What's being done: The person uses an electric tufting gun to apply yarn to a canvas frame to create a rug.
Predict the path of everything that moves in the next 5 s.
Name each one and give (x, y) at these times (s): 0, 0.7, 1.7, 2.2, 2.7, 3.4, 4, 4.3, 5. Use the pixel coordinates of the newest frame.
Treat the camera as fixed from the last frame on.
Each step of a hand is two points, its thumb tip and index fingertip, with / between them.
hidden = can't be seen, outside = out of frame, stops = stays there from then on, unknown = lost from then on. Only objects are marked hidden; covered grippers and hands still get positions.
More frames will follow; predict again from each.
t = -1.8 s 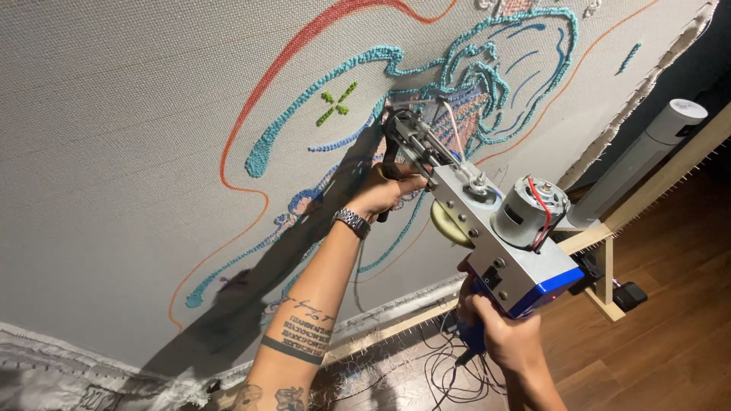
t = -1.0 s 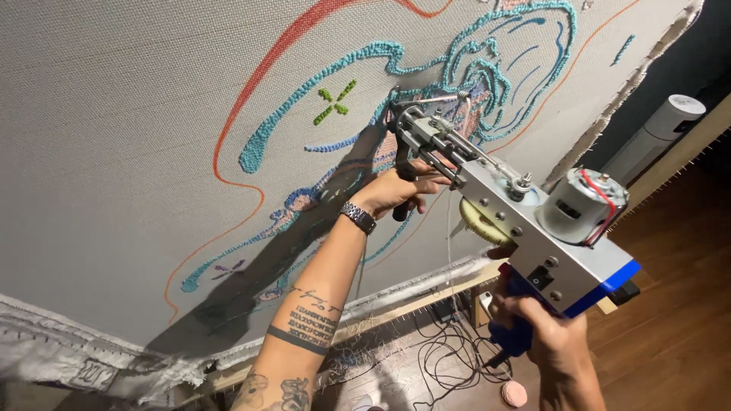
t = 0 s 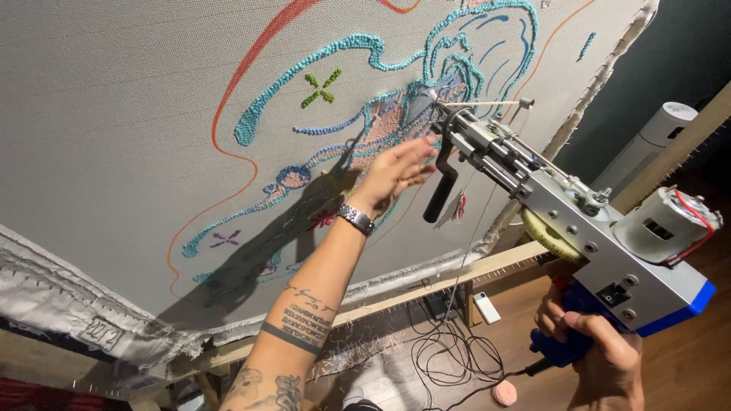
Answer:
silver and blue electric tufting gun: (583, 234) (561, 233) (529, 240) (539, 238) (545, 236) (549, 233) (555, 240) stops
left hand: (420, 148)/(431, 144) (406, 169)/(412, 165) (436, 217)/(435, 223) (448, 218)/(453, 224) (450, 214)/(456, 231) (449, 218)/(455, 227) (457, 225)/(460, 228) (462, 220)/(462, 233) (459, 218)/(459, 234)
right hand: (575, 317)/(552, 279) (563, 313)/(550, 280) (541, 298)/(531, 282) (557, 305)/(539, 287) (565, 305)/(543, 284) (567, 299)/(550, 282) (575, 306)/(543, 281) (581, 304)/(552, 286) (579, 300)/(552, 283)

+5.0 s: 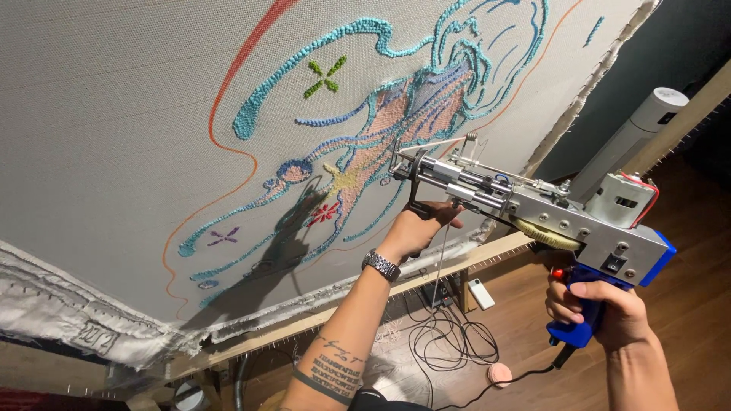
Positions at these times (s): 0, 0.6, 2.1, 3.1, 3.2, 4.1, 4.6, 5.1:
silver and blue electric tufting gun: (560, 227) (563, 229) (526, 205) (465, 187) (466, 188) (478, 192) (531, 192) (561, 214)
left hand: (458, 209)/(458, 225) (456, 216)/(461, 220) (440, 175)/(433, 174) (410, 153)/(406, 148) (413, 150)/(408, 145) (408, 148)/(418, 135) (437, 168)/(445, 166) (475, 188)/(484, 184)
right hand: (580, 287)/(551, 271) (584, 293)/(545, 268) (526, 270)/(519, 254) (455, 252)/(455, 243) (456, 254)/(456, 247) (460, 249)/(462, 239) (533, 270)/(521, 242) (567, 295)/(553, 263)

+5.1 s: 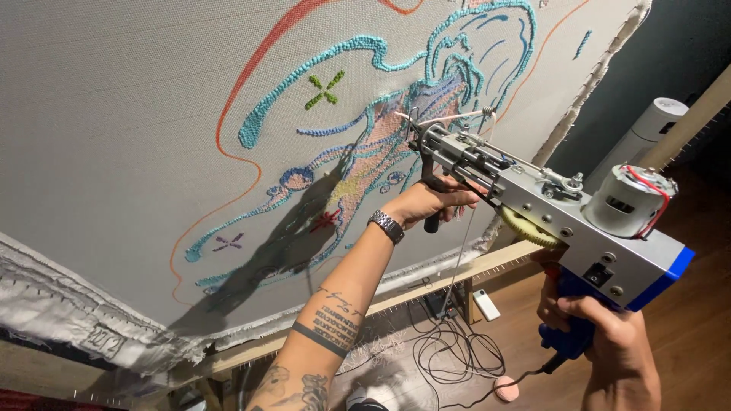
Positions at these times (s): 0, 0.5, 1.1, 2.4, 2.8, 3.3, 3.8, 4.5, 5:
silver and blue electric tufting gun: (557, 221) (549, 228) (547, 233) (539, 222) (533, 217) (518, 212) (486, 209) (488, 204) (485, 201)
left hand: (473, 197)/(483, 192) (469, 215)/(462, 218) (464, 227)/(464, 223) (460, 196)/(446, 206) (460, 192)/(456, 201) (447, 184)/(441, 190) (430, 172)/(420, 180) (435, 160)/(415, 170) (423, 159)/(412, 168)
right hand: (565, 302)/(551, 270) (567, 299)/(551, 275) (563, 304)/(541, 276) (543, 297)/(525, 267) (537, 291)/(516, 257) (518, 279)/(510, 257) (474, 271)/(473, 248) (475, 267)/(471, 249) (474, 258)/(470, 239)

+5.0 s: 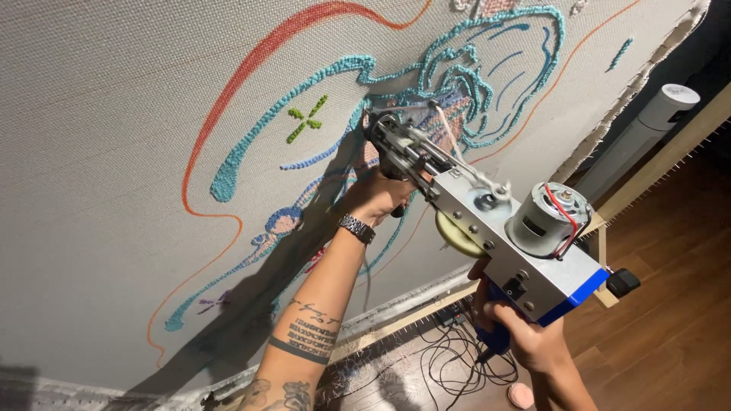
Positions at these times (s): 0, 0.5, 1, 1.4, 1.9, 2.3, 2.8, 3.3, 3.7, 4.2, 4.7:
silver and blue electric tufting gun: (496, 232) (526, 241) (577, 245) (610, 253) (557, 246) (551, 245) (528, 234) (479, 234) (488, 231) (495, 230) (536, 238)
left hand: (421, 181)/(409, 191) (434, 192)/(418, 203) (460, 210)/(456, 225) (486, 212)/(492, 218) (456, 230)/(460, 229) (459, 234)/(455, 232) (446, 212)/(436, 217) (412, 194)/(404, 202) (417, 187)/(414, 189) (405, 194)/(414, 184) (445, 209)/(454, 196)
right hand: (489, 307)/(482, 283) (527, 323)/(516, 288) (604, 351)/(564, 301) (640, 361)/(599, 318) (587, 349)/(550, 308) (579, 345)/(550, 306) (547, 336)/(531, 294) (481, 319)/(473, 297) (484, 310)/(477, 286) (492, 305)/(486, 284) (552, 329)/(534, 294)

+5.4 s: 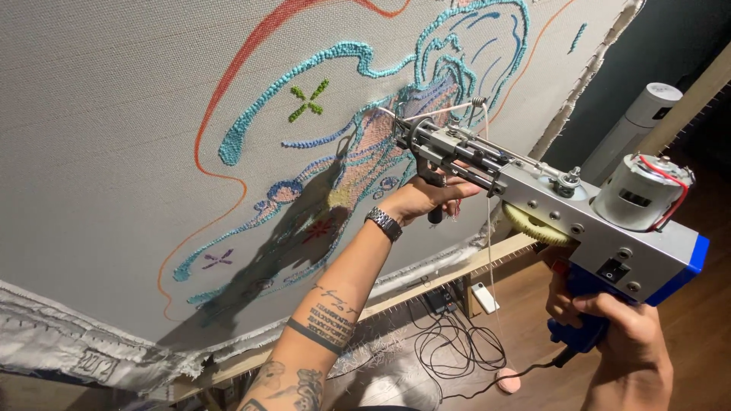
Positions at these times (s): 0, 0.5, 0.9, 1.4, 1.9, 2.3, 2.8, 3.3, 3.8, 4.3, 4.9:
silver and blue electric tufting gun: (562, 217) (586, 227) (632, 232) (578, 230) (558, 232) (558, 232) (556, 231) (554, 232) (533, 238) (514, 235) (496, 231)
left hand: (473, 190)/(475, 194) (494, 196)/(497, 199) (517, 207)/(518, 205) (480, 217)/(487, 217) (469, 212)/(476, 215) (467, 211)/(472, 215) (464, 210)/(470, 217) (461, 215)/(460, 227) (452, 225)/(458, 229) (450, 226)/(445, 230) (440, 216)/(435, 220)
right hand: (587, 302)/(557, 264) (606, 316)/(592, 281) (655, 327)/(640, 276) (606, 312)/(576, 283) (576, 303)/(555, 282) (574, 298)/(560, 273) (572, 298)/(558, 279) (568, 296)/(541, 268) (547, 300)/(532, 288) (525, 293)/(506, 271) (496, 288)/(494, 278)

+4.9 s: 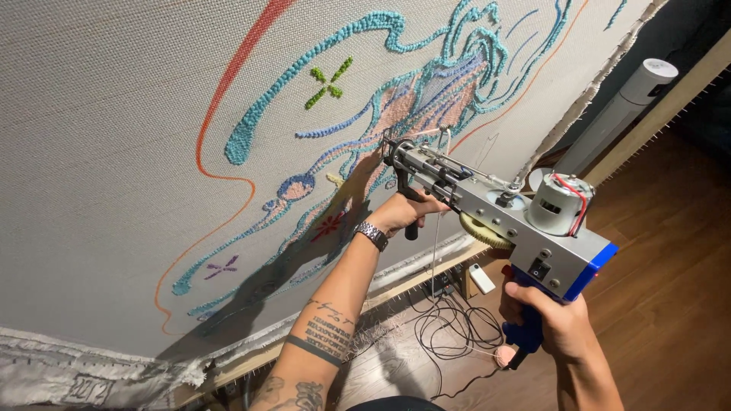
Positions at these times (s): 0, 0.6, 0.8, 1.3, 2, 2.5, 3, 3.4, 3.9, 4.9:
silver and blue electric tufting gun: (507, 224) (462, 222) (461, 220) (470, 213) (541, 240) (482, 231) (374, 265) (362, 261) (375, 268) (405, 240)
left hand: (445, 206)/(438, 211) (397, 189)/(391, 192) (395, 187)/(389, 186) (398, 182)/(390, 183) (458, 206)/(456, 210) (394, 221)/(392, 225) (304, 279)/(309, 282) (295, 282)/(297, 276) (309, 285)/(312, 288) (349, 254)/(351, 263)
right hand: (512, 288)/(508, 276) (449, 290)/(438, 268) (444, 289)/(436, 267) (453, 281)/(442, 257) (549, 328)/(517, 284) (515, 293)/(498, 274) (389, 145)/(391, 140) (395, 142)/(396, 134) (395, 144)/(398, 140) (477, 310)/(490, 317)

